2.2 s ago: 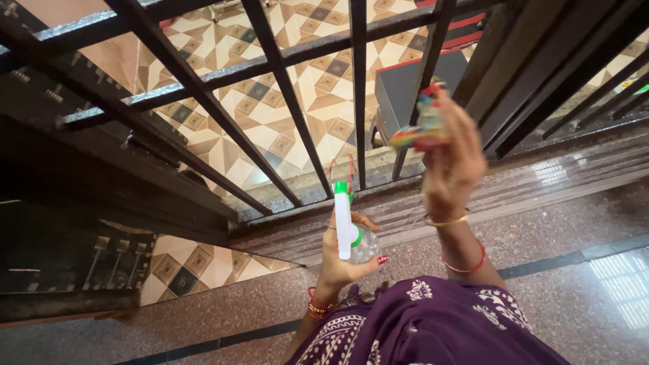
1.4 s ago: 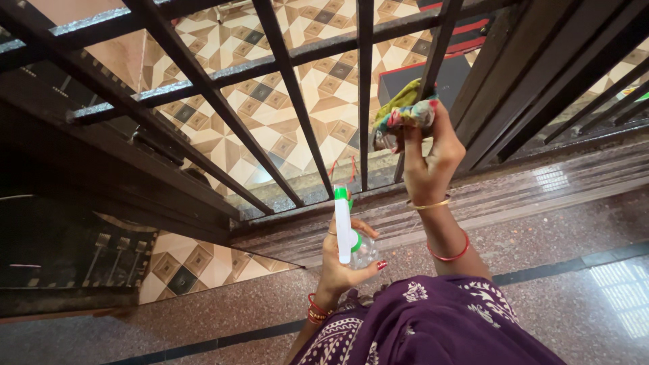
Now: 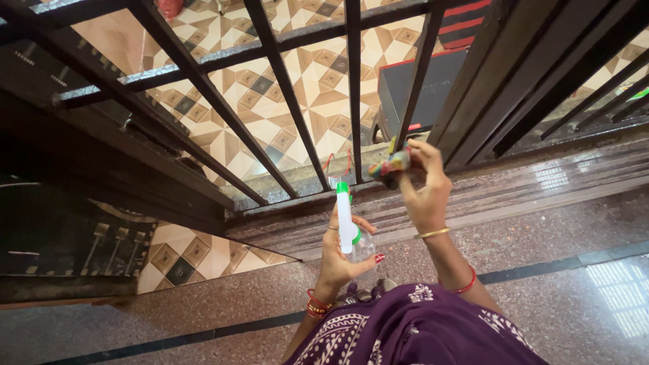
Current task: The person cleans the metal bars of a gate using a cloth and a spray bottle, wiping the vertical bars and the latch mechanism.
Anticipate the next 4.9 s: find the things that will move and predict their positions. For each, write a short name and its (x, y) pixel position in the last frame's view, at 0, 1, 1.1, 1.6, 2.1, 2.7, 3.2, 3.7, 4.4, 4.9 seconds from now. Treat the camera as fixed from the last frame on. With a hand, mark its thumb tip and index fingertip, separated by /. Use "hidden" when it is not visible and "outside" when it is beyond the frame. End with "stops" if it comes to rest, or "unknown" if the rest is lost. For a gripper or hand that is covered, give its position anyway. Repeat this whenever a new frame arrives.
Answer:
multicolored cleaning cloth: (391, 164) (387, 54) (386, 71) (392, 94) (403, 87) (404, 151) (408, 173) (390, 161) (407, 187) (409, 154)
right hand: (399, 168)/(411, 143) (392, 65)/(380, 48) (392, 83)/(379, 68) (391, 118)/(386, 103) (404, 88)/(406, 73) (407, 159)/(403, 148) (402, 187)/(402, 173) (387, 184)/(381, 165) (408, 194)/(406, 177) (400, 179)/(398, 155)

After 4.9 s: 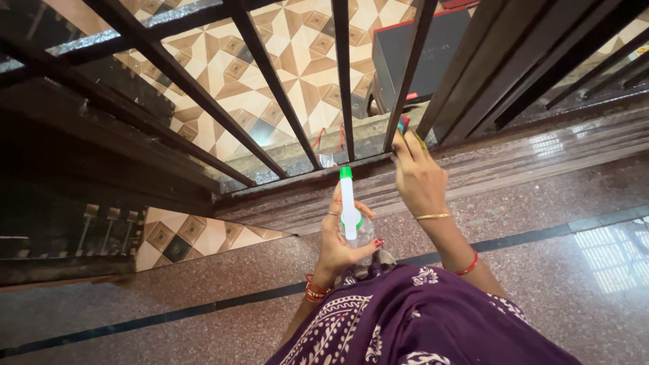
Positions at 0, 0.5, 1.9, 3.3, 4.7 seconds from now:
clear spray bottle with white and green nozzle: (352, 217) (349, 221) (342, 219) (342, 220) (339, 216)
multicolored cleaning cloth: (405, 129) (395, 138) (382, 158) (450, 78) (390, 62)
left hand: (378, 242)/(346, 180) (374, 243)/(341, 183) (370, 243)/(338, 185) (368, 245)/(334, 184) (363, 242)/(329, 181)
right hand: (395, 156)/(394, 130) (399, 162)/(384, 140) (382, 178)/(379, 155) (441, 96)/(470, 65) (366, 73)/(402, 25)

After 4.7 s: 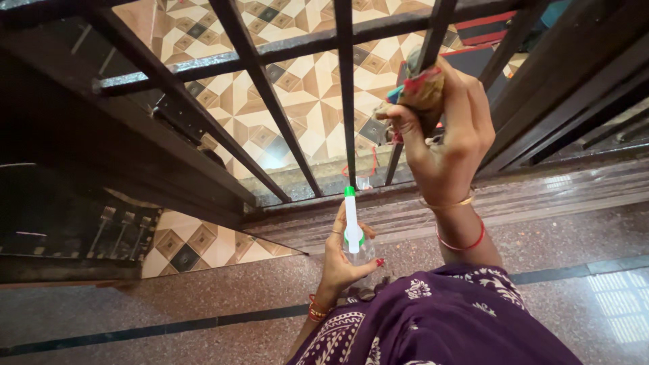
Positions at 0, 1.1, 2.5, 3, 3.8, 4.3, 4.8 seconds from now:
clear spray bottle with white and green nozzle: (355, 232) (358, 234) (348, 238) (349, 239) (348, 238) (351, 244) (333, 225)
multicolored cleaning cloth: (418, 93) (391, 167) (378, 85) (368, 106) (357, 183) (354, 178) (414, 138)
left hand: (378, 260)/(347, 198) (380, 261)/(352, 200) (373, 265)/(340, 205) (372, 265)/(342, 205) (372, 266)/(341, 205) (375, 272)/(348, 210) (355, 254)/(347, 205)
right hand: (395, 101)/(432, 63) (392, 170)/(395, 160) (391, 128)/(379, 95) (372, 125)/(350, 111) (366, 202)/(348, 188) (358, 193)/(348, 182) (411, 152)/(401, 141)

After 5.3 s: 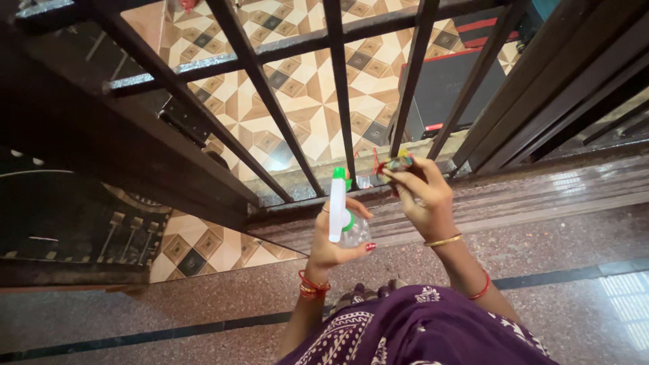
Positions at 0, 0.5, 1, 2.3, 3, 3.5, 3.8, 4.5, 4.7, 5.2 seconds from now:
clear spray bottle with white and green nozzle: (345, 219) (362, 229) (360, 230) (368, 232) (373, 230) (369, 226) (360, 223) (346, 223) stops
multicolored cleaning cloth: (396, 166) (396, 178) (429, 134) (472, 32) outside (424, 103) (433, 112) (371, 4) (386, 18) (317, 29)
left hand: (368, 244)/(360, 205) (382, 258)/(369, 198) (382, 258)/(358, 199) (395, 260)/(362, 201) (402, 256)/(363, 198) (395, 253)/(361, 192) (384, 252)/(356, 187) (369, 254)/(344, 190) stops
right hand: (396, 179)/(391, 168) (398, 195)/(392, 182) (427, 148)/(434, 129) (469, 50)/(479, 32) (484, 12)/outside (435, 109)/(445, 88) (446, 113)/(452, 95) (397, 30)/outside (407, 34)/outside (334, 35)/outside

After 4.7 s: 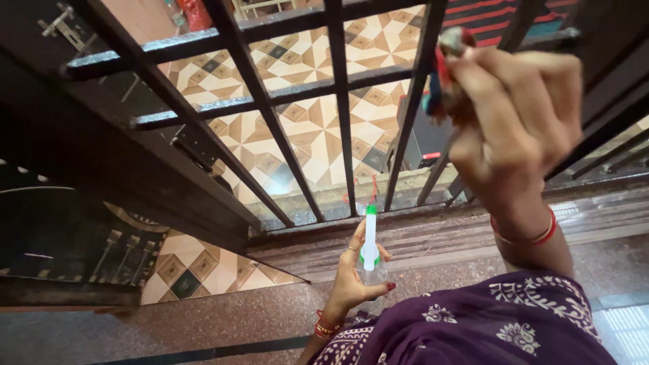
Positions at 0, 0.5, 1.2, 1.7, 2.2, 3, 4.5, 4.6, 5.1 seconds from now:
multicolored cleaning cloth: (446, 69) (381, 76) (383, 56) (365, 125) (399, 160) (411, 160) (429, 143) (422, 156) (452, 164)
right hand: (464, 83)/(463, 54) (393, 81)/(382, 52) (399, 78)/(393, 51) (372, 148)/(357, 127) (394, 173)/(386, 165) (416, 176)/(404, 157) (431, 151)/(433, 139) (423, 164)/(424, 153) (452, 176)/(446, 163)

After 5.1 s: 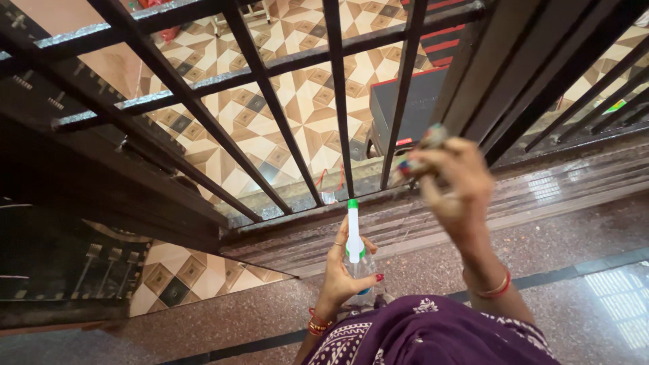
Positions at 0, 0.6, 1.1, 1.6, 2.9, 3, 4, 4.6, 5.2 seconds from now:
clear spray bottle with white and green nozzle: (356, 245) (359, 247) (363, 246) (372, 245) (363, 260) (359, 259) (339, 256) stops
multicolored cleaning cloth: (424, 152) (460, 46) (424, 96) (403, 151) (390, 164) (379, 164) (340, 125) (322, 119) (332, 177)
left hand: (379, 274)/(351, 212) (383, 276)/(353, 216) (387, 274)/(358, 215) (396, 274)/(365, 213) (392, 286)/(351, 229) (388, 285)/(347, 228) (366, 282)/(330, 225) stops
right hand: (425, 164)/(418, 152) (445, 58)/(474, 38) (413, 99)/(441, 94) (399, 160)/(417, 150) (393, 172)/(390, 158) (389, 173)/(382, 159) (358, 123)/(352, 113) (318, 131)/(312, 115) (334, 184)/(324, 173)

